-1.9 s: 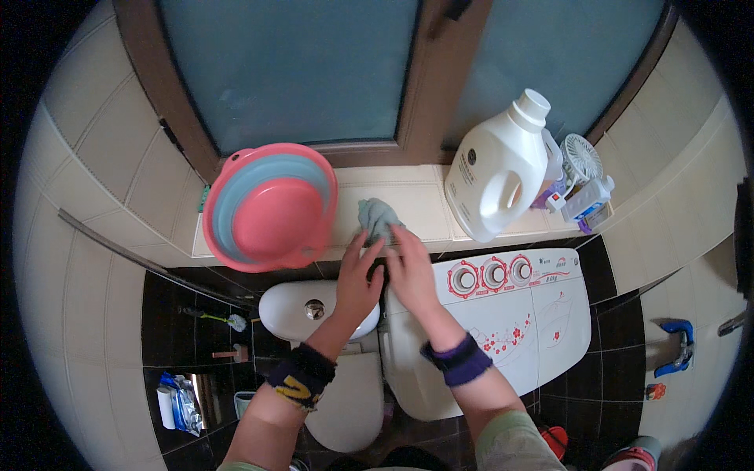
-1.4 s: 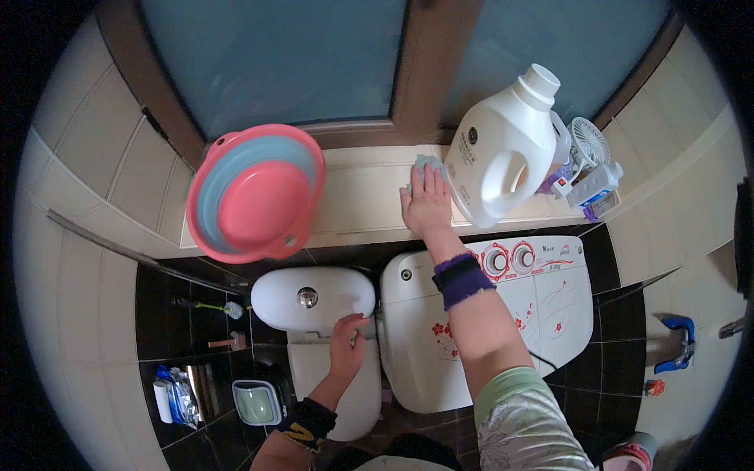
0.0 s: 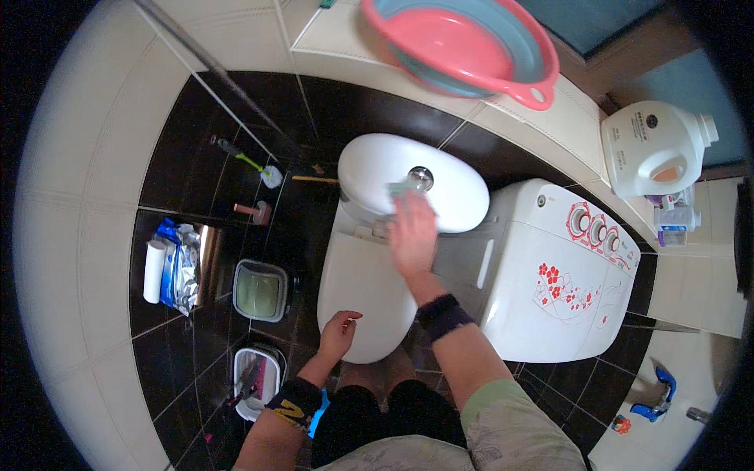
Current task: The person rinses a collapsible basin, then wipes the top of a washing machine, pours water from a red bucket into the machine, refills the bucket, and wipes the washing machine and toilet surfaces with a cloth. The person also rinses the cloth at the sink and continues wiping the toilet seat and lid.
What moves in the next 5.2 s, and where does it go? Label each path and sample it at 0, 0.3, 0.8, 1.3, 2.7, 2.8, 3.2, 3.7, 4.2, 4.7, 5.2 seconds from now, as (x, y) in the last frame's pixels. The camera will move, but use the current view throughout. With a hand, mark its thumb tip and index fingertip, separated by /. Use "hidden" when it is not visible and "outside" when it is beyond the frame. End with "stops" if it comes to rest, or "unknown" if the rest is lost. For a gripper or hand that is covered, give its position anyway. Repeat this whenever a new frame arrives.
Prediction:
light green cloth: (406, 194) (450, 202) (355, 246) (342, 273) (346, 266) (364, 241) (408, 327) (373, 294) (420, 297) (360, 364) (395, 374)
white toilet lid: (365, 294) (365, 294) (365, 294) (365, 294) (365, 294) (365, 294) (365, 294) (365, 294) (365, 294) (365, 293) (377, 312)
left hand: (353, 324)/(358, 317) (338, 335)/(339, 328) (337, 351)/(333, 331) (334, 365)/(329, 350) (339, 321)/(309, 316) (338, 322)/(309, 317) (338, 322)/(308, 317) (335, 321)/(304, 315) (332, 318)/(301, 312) (322, 320)/(318, 323) (302, 316)/(313, 324)
right hand: (392, 223)/(399, 195) (432, 227)/(442, 202) (359, 264)/(350, 249) (341, 293)/(333, 282) (345, 289)/(341, 272) (359, 267)/(359, 248) (390, 333)/(407, 321) (365, 315)/(367, 298) (398, 308)/(414, 296) (366, 356)/(374, 351) (397, 372)/(400, 350)

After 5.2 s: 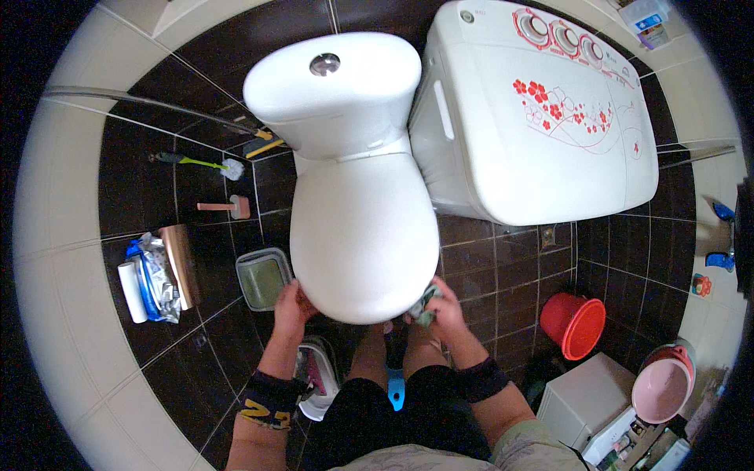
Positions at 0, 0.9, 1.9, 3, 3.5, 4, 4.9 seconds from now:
light green cloth: (424, 305) (417, 288) (300, 126) (349, 171) (408, 163) (374, 174) (318, 186)
white toilet lid: (363, 235) (344, 118) (341, 100) (334, 107) (331, 109) stops
left hand: (292, 278)/(309, 283) (260, 125)/(271, 143) (263, 164)/(266, 108) (272, 196)/(254, 148) stops
right hand: (424, 301)/(419, 275) (423, 295)/(421, 269) (299, 127)/(314, 110) (347, 171)/(358, 166) (398, 172)/(408, 160) (367, 190)/(367, 170) (309, 200)/(317, 181)

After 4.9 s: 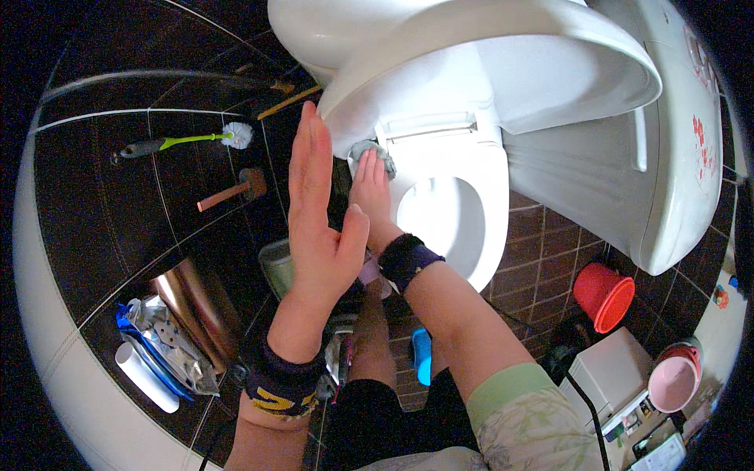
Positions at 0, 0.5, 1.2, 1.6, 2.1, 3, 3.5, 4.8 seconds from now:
light green cloth: (371, 157) (364, 210) (458, 155) (479, 151) (482, 193) (403, 247) (453, 285) (565, 342)
left hand: (341, 208)/(309, 119) (334, 216)/(311, 124) (380, 270)/(372, 229) (397, 261)/(394, 223) (403, 296)/(405, 270) (363, 289)/(360, 272) (391, 290)/(381, 275) (576, 328)/(557, 307)
right hand: (360, 175)/(370, 150) (354, 233)/(348, 225) (457, 176)/(459, 157) (475, 187)/(470, 157) (489, 226)/(476, 205) (404, 270)/(410, 250) (454, 306)/(450, 285) (587, 334)/(580, 314)

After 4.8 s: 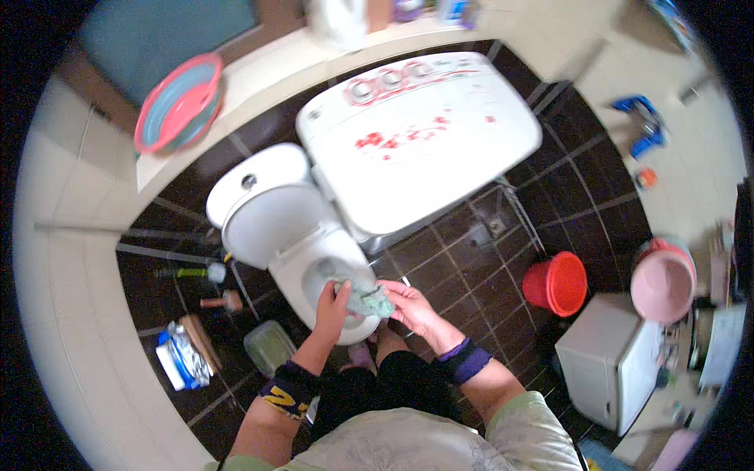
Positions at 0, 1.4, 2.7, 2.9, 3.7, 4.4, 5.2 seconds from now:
light green cloth: (368, 300) (623, 378) (640, 359) (640, 361) (643, 352) (646, 358) (638, 360)
chrome sink faucet lever: hidden (684, 370) (670, 354) (671, 354) (660, 346) (660, 346) (673, 355)
left hand: (346, 283)/(346, 283) (627, 369)/(626, 367) (640, 358)/(641, 355) (641, 357)/(643, 354) (643, 353)/(642, 359) (648, 354)/(650, 362) (641, 356)/(642, 358)
right hand: (386, 291)/(376, 283) (617, 388)/(624, 379) (666, 358)/(662, 355) (668, 357)/(664, 355) (644, 355)/(642, 351) (642, 363)/(646, 356) (667, 369)/(674, 360)

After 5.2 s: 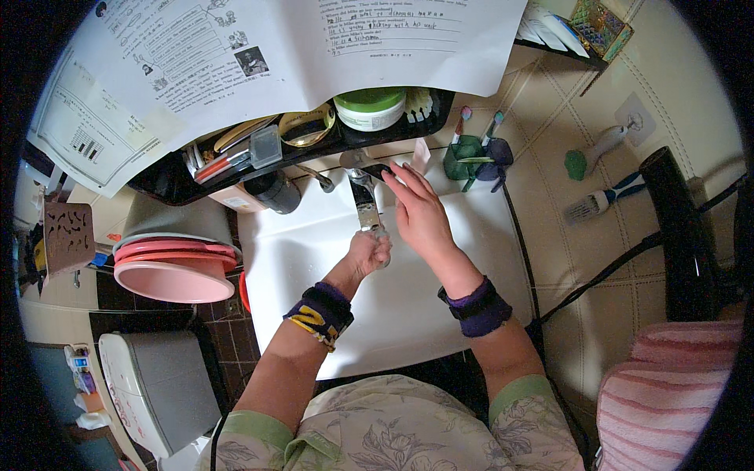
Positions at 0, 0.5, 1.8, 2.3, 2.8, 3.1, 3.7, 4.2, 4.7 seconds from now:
light green cloth: (378, 241) (378, 240) (249, 352) (204, 416) (183, 398) (174, 416) (185, 445) (159, 456) outside
chrome sink faucet lever: (375, 170) (374, 170) (350, 194) (350, 194) (350, 194) hidden hidden hidden hidden
left hand: (377, 229)/(383, 227) (370, 218)/(383, 218) (241, 341)/(255, 347) (186, 413)/(195, 405) (172, 409)/(178, 408) (169, 427)/(172, 423) (177, 443)/(178, 437) outside/(185, 470) outside
right hand: (402, 201)/(386, 173) (403, 211)/(391, 173) (247, 362)/(244, 345) (197, 405)/(199, 401) (176, 375)/(183, 378) (170, 389)/(175, 390) (176, 437)/(185, 441) (156, 456)/(160, 454) outside

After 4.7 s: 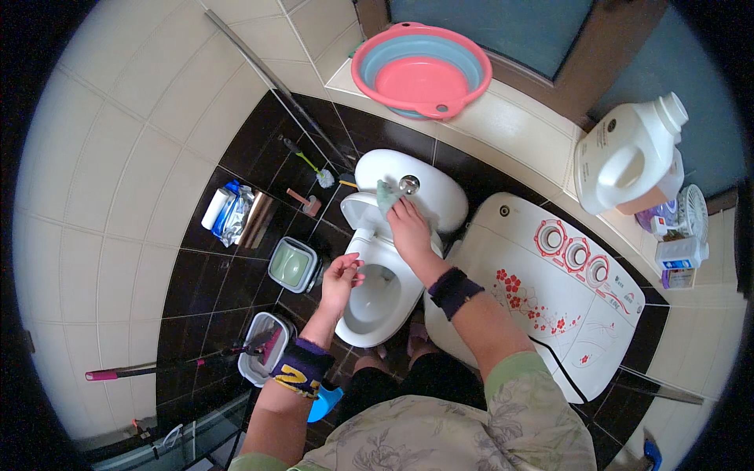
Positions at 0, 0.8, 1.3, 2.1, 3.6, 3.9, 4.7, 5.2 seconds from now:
light green cloth: (390, 197) (421, 234) (412, 228) (345, 156) (361, 134) (306, 102) (423, 154) (490, 190)
white toilet lid: (379, 221) (388, 224) (387, 226) (381, 214) (372, 210) (371, 208) (405, 218) (426, 234)
left hand: (353, 265)/(357, 255) (363, 228)/(363, 196) (366, 236)/(370, 196) (336, 143)/(347, 139) (327, 101)/(349, 106) (316, 94)/(323, 102) (400, 116)/(423, 120) (479, 163)/(490, 167)
right hand: (391, 222)/(389, 214) (425, 254)/(434, 225) (421, 246)/(425, 221) (400, 218)/(407, 202) (400, 225)/(407, 210) (401, 225)/(408, 210) (398, 225)/(402, 206) (475, 282)/(480, 264)

